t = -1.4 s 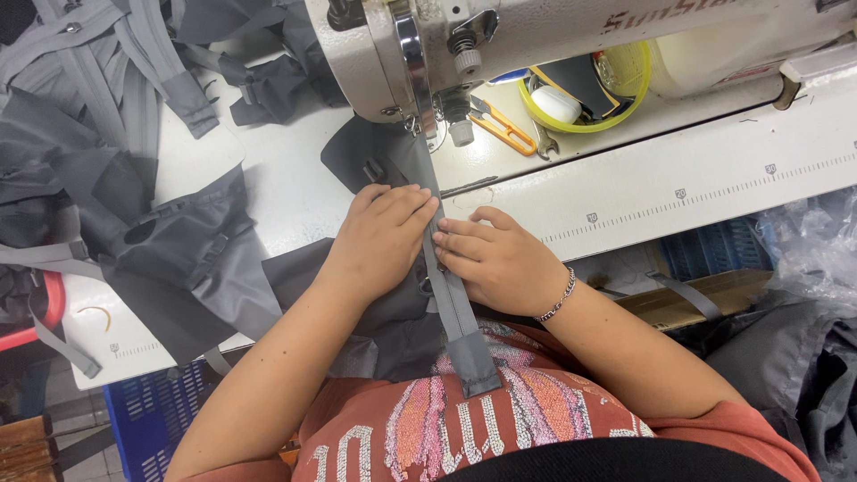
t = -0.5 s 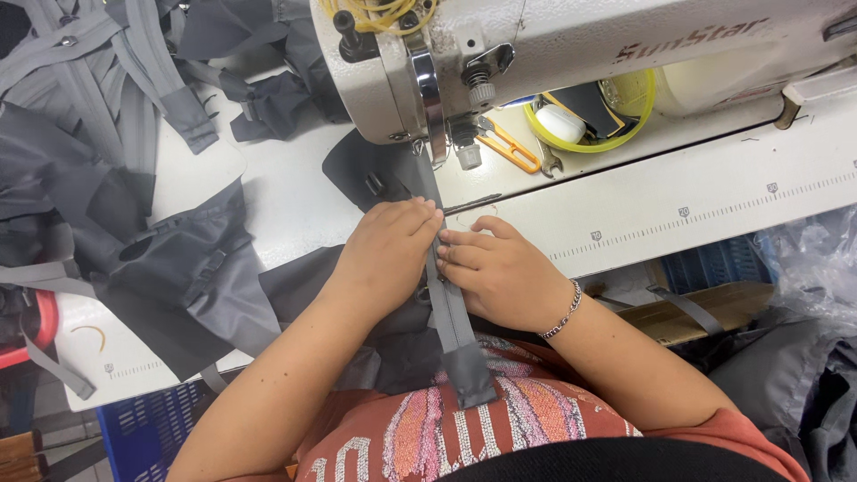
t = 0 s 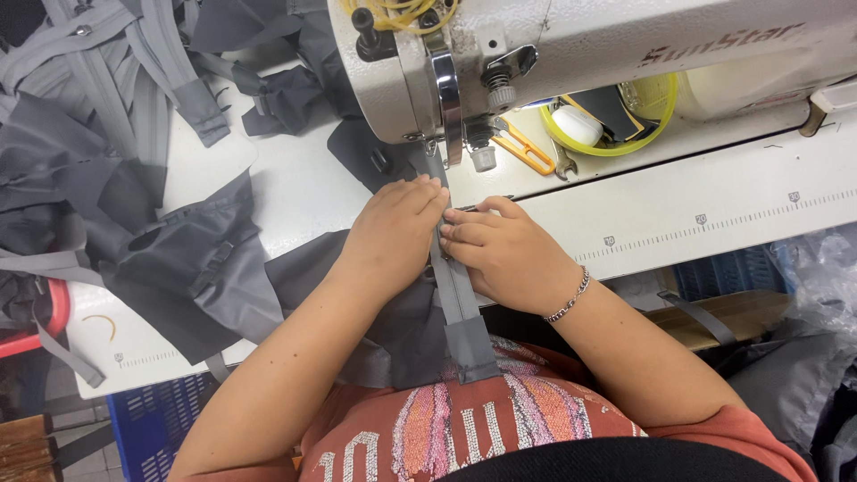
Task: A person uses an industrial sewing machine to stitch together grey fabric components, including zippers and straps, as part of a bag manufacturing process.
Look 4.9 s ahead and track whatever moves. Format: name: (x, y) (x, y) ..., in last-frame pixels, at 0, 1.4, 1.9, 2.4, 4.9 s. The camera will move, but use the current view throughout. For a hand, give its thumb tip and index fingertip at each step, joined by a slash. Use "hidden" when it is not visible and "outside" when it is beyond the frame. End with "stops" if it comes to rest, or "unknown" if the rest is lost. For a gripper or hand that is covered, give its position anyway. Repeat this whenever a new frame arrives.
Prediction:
grey fabric bag panel with zipper and straps: (408, 297) (397, 264) (398, 266) (399, 266) (228, 212)
left hand: (430, 222)/(444, 202) (416, 187)/(430, 173) (417, 181)/(433, 171) (417, 185)/(433, 173) (95, 322)/(77, 278)
right hand: (462, 256)/(445, 257) (450, 224)/(431, 217) (451, 221)/(431, 214) (449, 222)/(430, 216) (193, 256)/(160, 220)

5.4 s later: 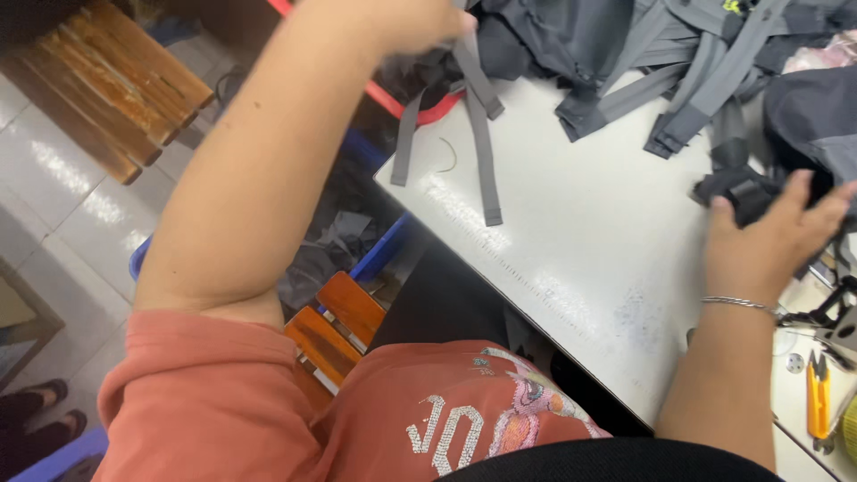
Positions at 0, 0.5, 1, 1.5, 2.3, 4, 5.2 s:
grey fabric bag panel with zipper and straps: (542, 33) (546, 10) stops
dark grey fabric bag panel with light grey patch: (801, 147) (771, 275) (687, 237) (834, 401) (842, 337) (816, 395) (700, 278)
left hand: (470, 23)/(434, 44) (664, 263)/(690, 165) (617, 344)/(581, 313) (653, 434)/(649, 415) (715, 365)/(737, 353) (676, 372)/(718, 351) (669, 361)/(707, 350)
right hand: (722, 207)/(803, 180) (811, 292)/(799, 281) (712, 345)/(711, 324) outside/(841, 332) (689, 418)/(674, 407) (799, 388)/(797, 371) (680, 306)/(698, 286)

